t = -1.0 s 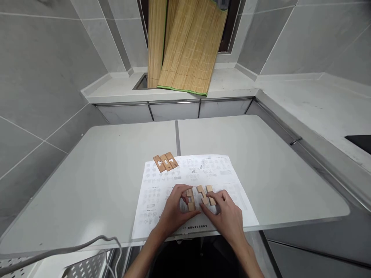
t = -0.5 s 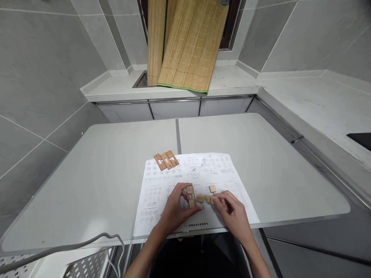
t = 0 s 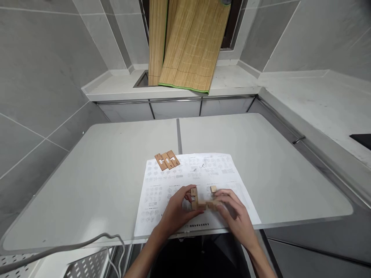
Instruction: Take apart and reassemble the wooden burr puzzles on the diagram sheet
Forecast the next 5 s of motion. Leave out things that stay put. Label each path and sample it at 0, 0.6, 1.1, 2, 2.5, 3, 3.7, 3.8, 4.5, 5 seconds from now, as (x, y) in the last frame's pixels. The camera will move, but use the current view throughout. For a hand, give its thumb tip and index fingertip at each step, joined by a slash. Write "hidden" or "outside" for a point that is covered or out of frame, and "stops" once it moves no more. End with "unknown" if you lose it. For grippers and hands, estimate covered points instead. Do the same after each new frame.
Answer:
notched light wooden block: (194, 198) (192, 196) (186, 184) (193, 193) (194, 199) (190, 195) (193, 199) (195, 202) (199, 210) (196, 207)
notched light wooden block with print: (209, 205) (188, 204) (198, 184) (193, 193) (192, 194) (189, 190) (193, 194) (195, 196) (197, 203) (195, 206)
notched light wooden block: (214, 192) (214, 192) (214, 192) (214, 192) hidden hidden (202, 203) (203, 203) (202, 208) (200, 206)
left hand: (202, 211)/(195, 188) (200, 211)/(192, 184) (182, 190)/(180, 176) (197, 203)/(189, 178) (201, 212)/(193, 183) (197, 206)/(191, 185) (201, 213)/(193, 187) (202, 215)/(195, 189) (206, 225)/(204, 199) (205, 229)/(202, 197)
right hand: (217, 203)/(213, 205) (193, 198)/(191, 203) (200, 190)/(200, 184) (199, 196)/(197, 189) (200, 193)/(198, 191) (210, 191)/(209, 192) (208, 202)/(204, 205) (209, 201)/(204, 203) (204, 210)/(205, 213) (204, 209)/(205, 219)

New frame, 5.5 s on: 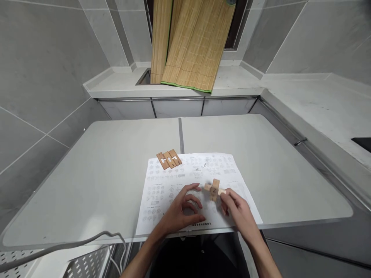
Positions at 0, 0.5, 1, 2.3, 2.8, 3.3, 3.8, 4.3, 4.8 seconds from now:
notched light wooden block: (214, 189) (232, 156) stops
notched light wooden block with print: (214, 190) (232, 156) stops
notched light wooden block: (216, 190) (232, 156) stops
flat slotted wooden slat: (162, 161) (162, 161) (162, 161) (162, 161) (162, 161) (162, 161) (161, 162) (176, 176) (187, 194)
flat slotted wooden slat: (169, 160) (169, 160) (169, 160) (169, 160) (169, 160) (169, 160) (168, 161) (181, 175) (194, 192)
flat slotted wooden slat: (175, 158) (175, 158) (175, 158) (175, 158) (175, 158) (175, 158) (174, 159) (188, 179) (202, 196)
left hand: (207, 220)/(200, 186) (201, 206)/(200, 194) (199, 199)/(200, 191) (197, 198)/(198, 195) (197, 197)/(198, 195) (182, 180)/(180, 176) (178, 165)/(169, 149) (192, 189)/(188, 166) (203, 214)/(197, 178)
right hand: (221, 192)/(226, 207) (236, 159)/(237, 168) (220, 193)/(221, 203) (218, 196)/(219, 204) (217, 197)/(218, 205) (220, 196)/(220, 205) (218, 197)/(220, 207) (218, 196)/(219, 205) (218, 196)/(218, 204)

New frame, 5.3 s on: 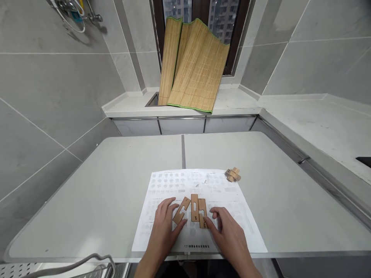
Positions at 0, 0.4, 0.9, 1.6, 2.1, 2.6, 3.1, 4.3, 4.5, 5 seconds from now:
flat slotted wooden slat: (195, 208) (195, 208) (195, 208) hidden hidden hidden (211, 209) (214, 222) (213, 221) (211, 210)
flat slotted wooden slat: (203, 213) (206, 212) (208, 208) (213, 214) (217, 214) (218, 214) (220, 217) (213, 219) (212, 219) (213, 212)
left hand: (183, 218)/(180, 205) (178, 214)/(176, 210) (201, 230)/(197, 197) (195, 201)/(204, 204) (198, 201)/(204, 210) (203, 204)/(206, 213) (212, 236)/(222, 193) (215, 248)/(221, 205) (214, 248)/(219, 205) (184, 204)/(181, 194)
right hand: (207, 216)/(211, 216) (206, 214)/(209, 215) (212, 213)/(209, 219) (213, 214)/(208, 219) (216, 214)/(208, 215) (217, 214)/(209, 216) (227, 217)/(222, 228) (221, 221)/(219, 234) (220, 221)/(218, 233) (219, 215)/(213, 221)

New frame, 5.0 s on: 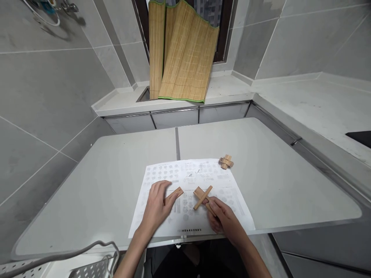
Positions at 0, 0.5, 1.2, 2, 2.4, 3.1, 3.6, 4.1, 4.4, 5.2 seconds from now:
flat slotted wooden slat: (174, 196) (173, 199) (169, 206) (178, 203) (188, 209) (190, 211) (185, 217) (183, 215) (177, 217) (214, 189)
flat slotted wooden slat: (203, 198) (202, 200) (201, 201) (202, 197) (198, 200) (189, 212) (184, 219) (181, 218) (175, 219) (213, 190)
flat slotted wooden slat: (204, 198) (203, 202) (203, 203) (204, 201) (198, 209) (193, 217) (185, 223) (180, 222) (176, 223) (212, 192)
left hand: (177, 194)/(174, 185) (172, 200)/(171, 204) (169, 205)/(171, 203) (178, 204)/(184, 199) (185, 207)/(192, 201) (181, 207)/(182, 195) (178, 214)/(181, 199) (176, 212)/(179, 194) (172, 214)/(174, 197) (164, 210)/(165, 200)
right hand: (209, 201)/(205, 207) (208, 203)/(204, 208) (209, 204)/(204, 209) (209, 199)/(204, 208) (201, 204)/(206, 223) (197, 213)/(204, 237) (192, 224)/(189, 240) (187, 222)/(182, 236) (185, 229)/(181, 245) (216, 198)/(215, 211)

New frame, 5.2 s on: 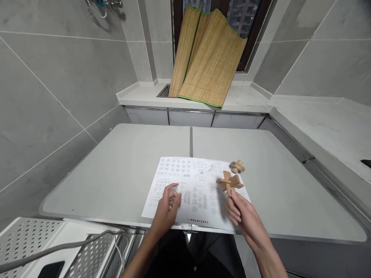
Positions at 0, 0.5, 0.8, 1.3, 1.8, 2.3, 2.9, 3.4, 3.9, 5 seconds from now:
flat slotted wooden slat: (230, 181) (243, 181) stops
flat slotted wooden slat: (230, 182) (243, 181) stops
flat slotted wooden slat: (228, 184) (243, 181) stops
left hand: (179, 193)/(179, 187) (174, 193)/(176, 194) (174, 194)/(176, 196) (174, 194)/(176, 196) (174, 194)/(176, 196) (174, 194)/(176, 196) (175, 198)/(175, 198) (174, 198)/(175, 198) (175, 196)/(177, 196) (177, 193)/(178, 196)
right hand: (230, 190)/(226, 202) (243, 183)/(240, 190) unknown

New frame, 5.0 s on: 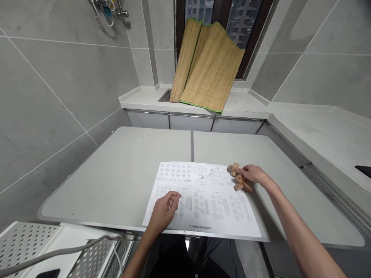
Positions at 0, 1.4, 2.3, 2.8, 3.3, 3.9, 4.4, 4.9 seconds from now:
notched light wooden block: (235, 169) (204, 198) (202, 190) (198, 195) (195, 202) (174, 194) (178, 195) (181, 190)
notched light wooden block with print: (235, 169) (206, 196) (207, 188) (201, 195) (191, 224) (196, 191) (188, 190) (188, 189)
notched light wooden block: (235, 169) (205, 200) (186, 191) stops
left hand: (180, 197)/(181, 199) (212, 211)/(205, 190) (190, 198)/(185, 184) (196, 197)/(199, 195) (190, 203)/(193, 202) (176, 197)/(173, 199) (191, 205)/(184, 181) (196, 197)/(189, 184)
right hand: (235, 168)/(244, 177) (208, 203)/(205, 200) (208, 195)/(205, 191) (203, 200)/(199, 198) (196, 230)/(191, 231) (200, 198)/(201, 201) (205, 198)/(204, 203) (220, 199)/(219, 206)

